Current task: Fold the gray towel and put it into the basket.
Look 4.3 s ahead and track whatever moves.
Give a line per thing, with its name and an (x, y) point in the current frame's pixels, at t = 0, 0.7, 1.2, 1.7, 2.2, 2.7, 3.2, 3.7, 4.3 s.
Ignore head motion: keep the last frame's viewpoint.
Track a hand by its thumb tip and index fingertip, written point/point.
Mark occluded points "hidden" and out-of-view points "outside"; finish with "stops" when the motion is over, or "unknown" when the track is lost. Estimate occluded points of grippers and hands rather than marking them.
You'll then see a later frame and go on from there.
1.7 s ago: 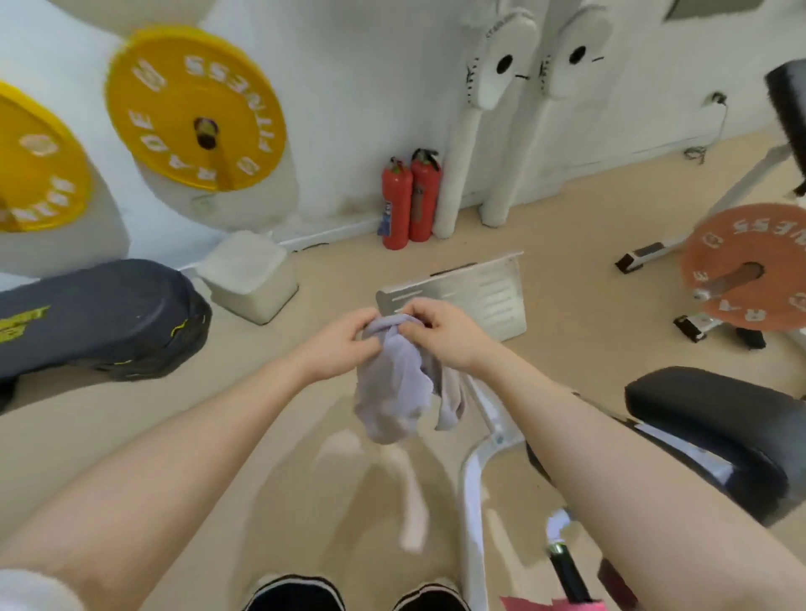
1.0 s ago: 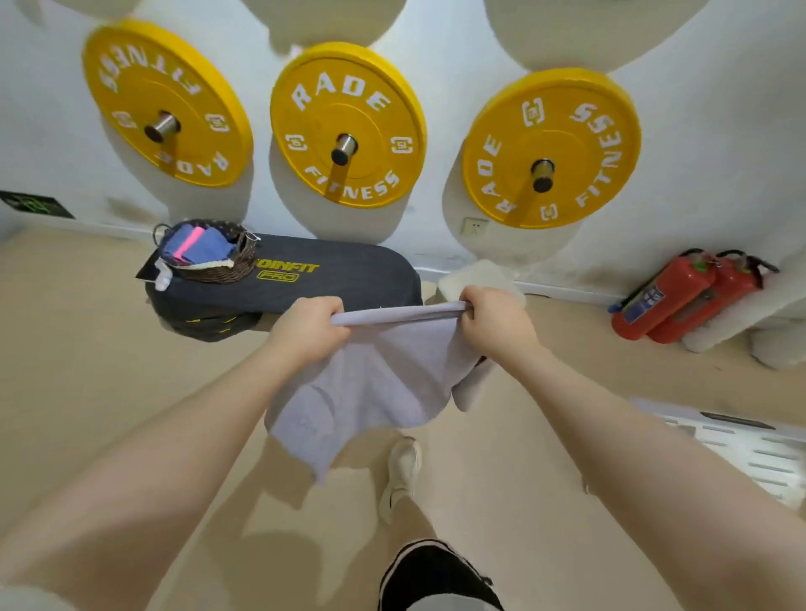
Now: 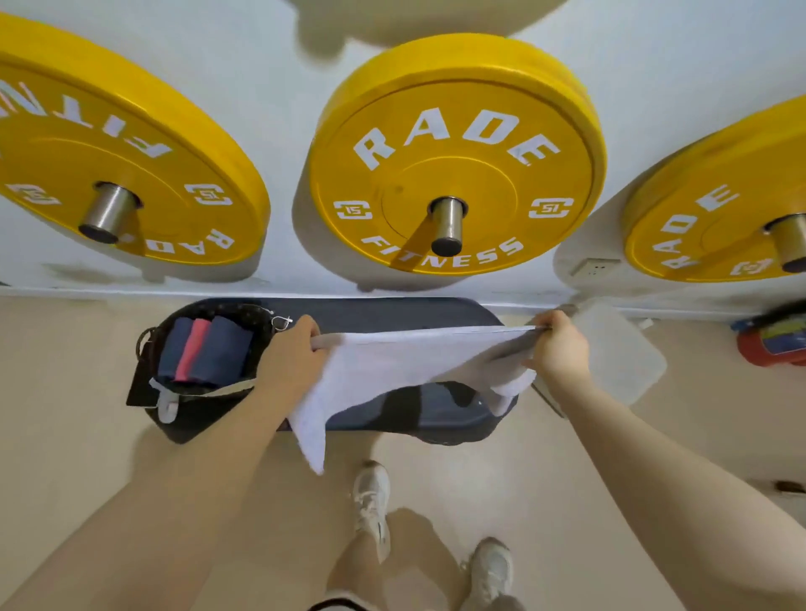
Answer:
gray towel: (403, 362) (407, 319) (411, 359) (410, 370) (395, 401) (388, 403) (368, 379) (393, 379) (403, 380)
left hand: (316, 345)/(312, 345) (329, 334)/(342, 331) (343, 393)/(354, 391) (319, 407)/(309, 405) (312, 399)/(306, 408) (290, 410)/(284, 404) (428, 396)/(431, 392) (467, 404)/(469, 377) (443, 331)/(435, 324)
right hand: (551, 339)/(535, 327) (478, 345)/(482, 338) (468, 387)/(461, 379) (356, 386)/(356, 384) (328, 352)/(324, 343) (325, 355)/(314, 341) (469, 367)/(470, 363) (500, 427)/(504, 430) (507, 346)/(507, 347)

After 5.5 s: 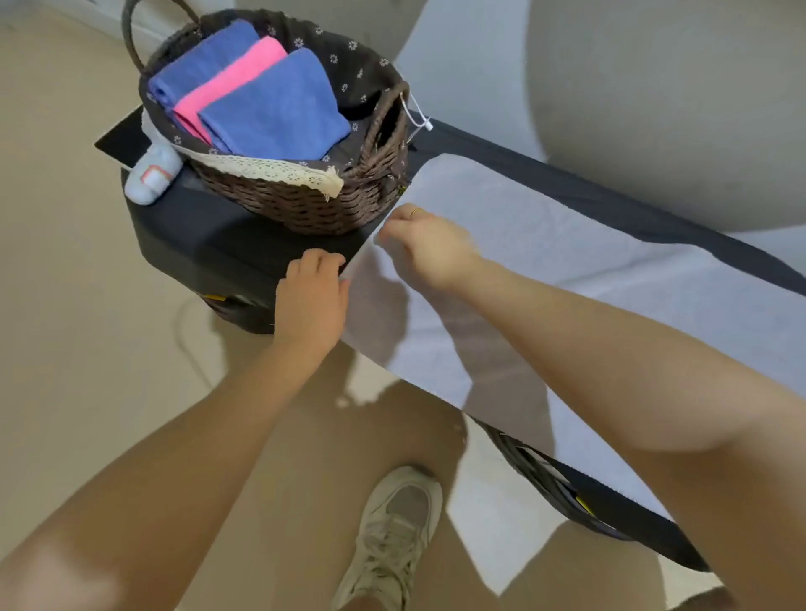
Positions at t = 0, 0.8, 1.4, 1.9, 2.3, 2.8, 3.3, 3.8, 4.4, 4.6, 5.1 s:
gray towel: (567, 340) (574, 367) (490, 275) (539, 263) (559, 287) (559, 296) (574, 299) (587, 307) (595, 311) (587, 309) (588, 307)
left hand: (344, 278)/(335, 259) (370, 251)/(362, 259) (346, 175)/(332, 182) (566, 306)/(557, 304) (677, 364)/(668, 369) (708, 376)/(707, 379) (672, 423)/(671, 407) (657, 438)/(653, 442) (662, 434)/(665, 439) (656, 422)/(653, 429) (631, 384)/(626, 393)
right hand: (394, 243)/(381, 236) (526, 162)/(522, 164) (490, 69)/(459, 58) (650, 183)/(609, 165) (711, 236)/(704, 216) (734, 233)/(721, 242) (732, 384)/(706, 379) (673, 426)/(684, 431) (694, 413)/(697, 431) (711, 429)/(693, 423) (663, 416)/(695, 426)

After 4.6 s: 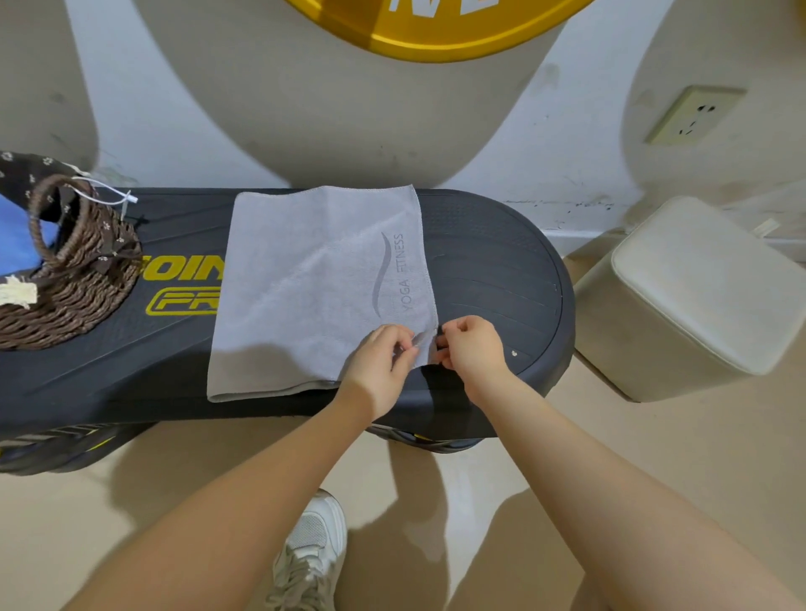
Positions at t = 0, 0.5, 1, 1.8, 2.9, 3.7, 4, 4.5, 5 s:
gray towel: (324, 290) (322, 287) (329, 289) (350, 296) (376, 333) (353, 321) (348, 316) (351, 314) (345, 309)
left hand: (412, 346)/(409, 352) (386, 328)/(385, 336) (424, 362)/(417, 349) (260, 394)/(257, 380) (277, 244)/(260, 233) (226, 226)/(234, 234) (236, 225)/(238, 194) (290, 287)/(256, 252) (329, 432)/(328, 375)
right hand: (452, 330)/(438, 333) (416, 339)/(429, 334) (439, 336)/(440, 350) (475, 339)/(478, 339) (442, 225)/(452, 229) (416, 206)/(419, 213) (404, 188)/(414, 178) (390, 253)/(404, 221) (429, 367)/(427, 345)

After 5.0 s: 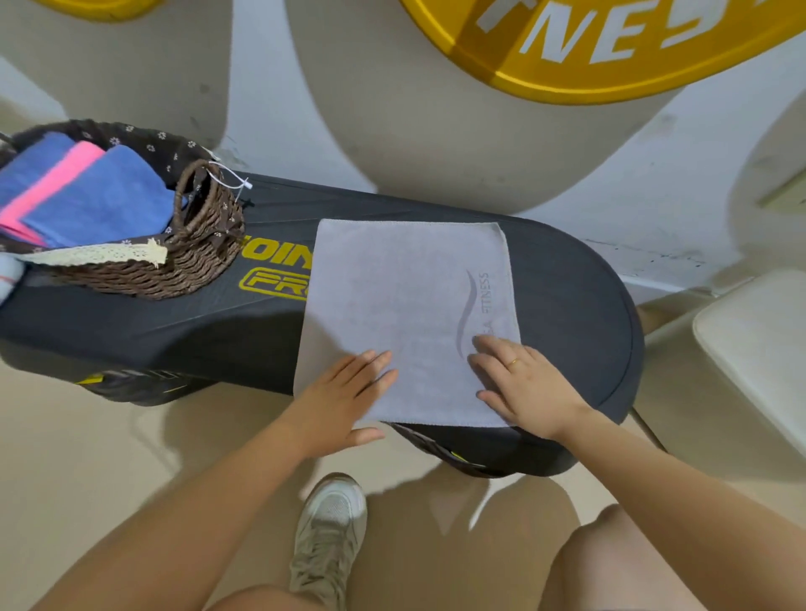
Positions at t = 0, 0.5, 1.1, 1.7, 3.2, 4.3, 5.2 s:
gray towel: (412, 319) (411, 320) (415, 299) (422, 337) (415, 307) (409, 305) (378, 302)
left hand: (375, 430)/(383, 376) (320, 424)/(349, 396) (347, 339)/(343, 318) (314, 342)/(324, 350) (404, 314)/(373, 265) (478, 335)/(465, 270) (383, 282)/(400, 267)
right hand: (482, 392)/(482, 370) (533, 435)/(518, 414) (527, 321)/(518, 325) (533, 370)/(543, 380) (469, 292)/(483, 261) (480, 312)/(495, 314) (379, 301)/(398, 262)

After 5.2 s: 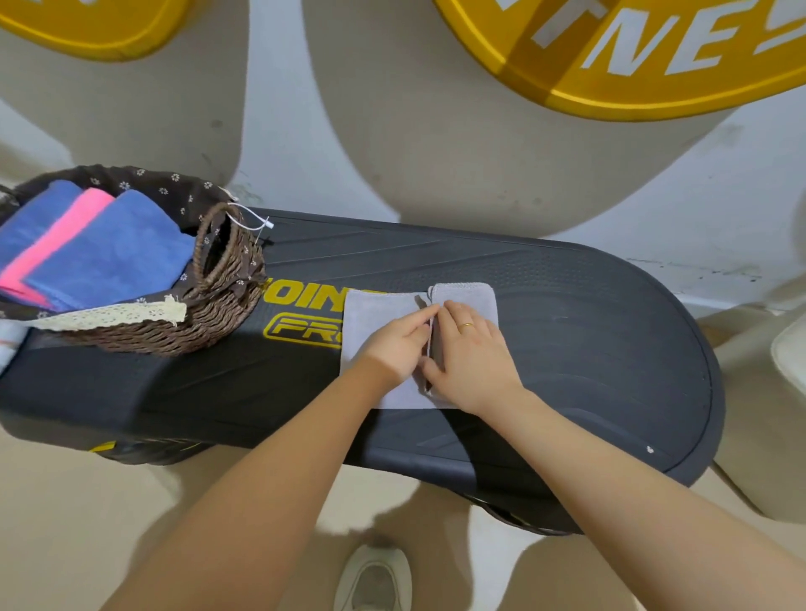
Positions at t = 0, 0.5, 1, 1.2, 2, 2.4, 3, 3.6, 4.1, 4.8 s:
gray towel: (419, 346) (418, 347) (450, 332) (463, 343) (466, 341) (460, 346) (221, 265) (48, 215) (138, 251) (124, 250)
left hand: (423, 324)/(439, 305) (355, 347)/(326, 346) (444, 332)/(433, 309) (477, 329)/(459, 306) (509, 389)/(478, 285) (454, 306)/(436, 305) (123, 208)/(205, 225) outside (114, 290)/(116, 239) (125, 313)/(134, 327)
right hand: (423, 348)/(439, 301) (418, 360)/(442, 308) (458, 361)/(444, 342) (488, 333)/(486, 343) (478, 331)/(502, 331) (457, 363)/(464, 349) (296, 275)/(227, 253) (94, 200)/(81, 196) (181, 239)/(192, 234) (198, 239)/(187, 238)

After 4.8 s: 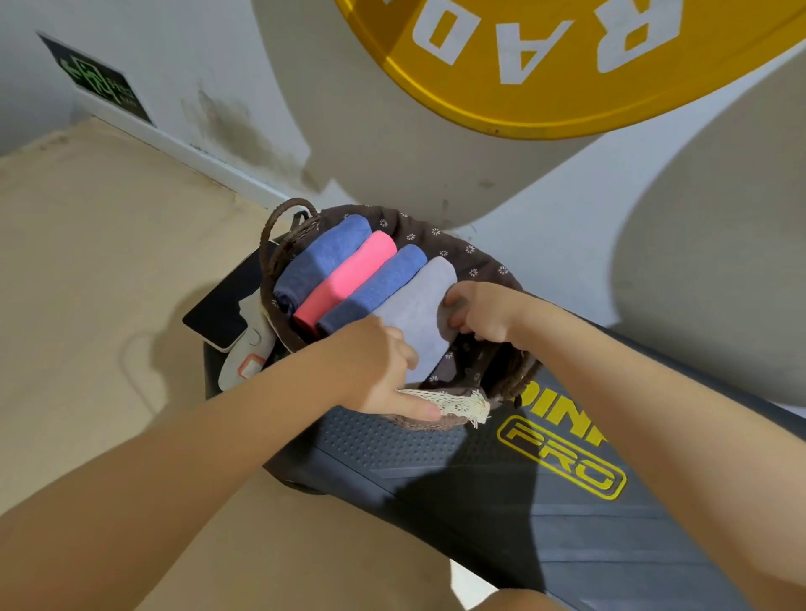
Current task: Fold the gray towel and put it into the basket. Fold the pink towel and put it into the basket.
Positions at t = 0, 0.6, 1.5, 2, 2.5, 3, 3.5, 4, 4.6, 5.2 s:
gray towel: (413, 317) (437, 311) stops
left hand: (450, 421)/(390, 393) (509, 363)/(479, 351) unknown
right hand: (467, 316)/(442, 303) (531, 284)/(508, 265) unknown

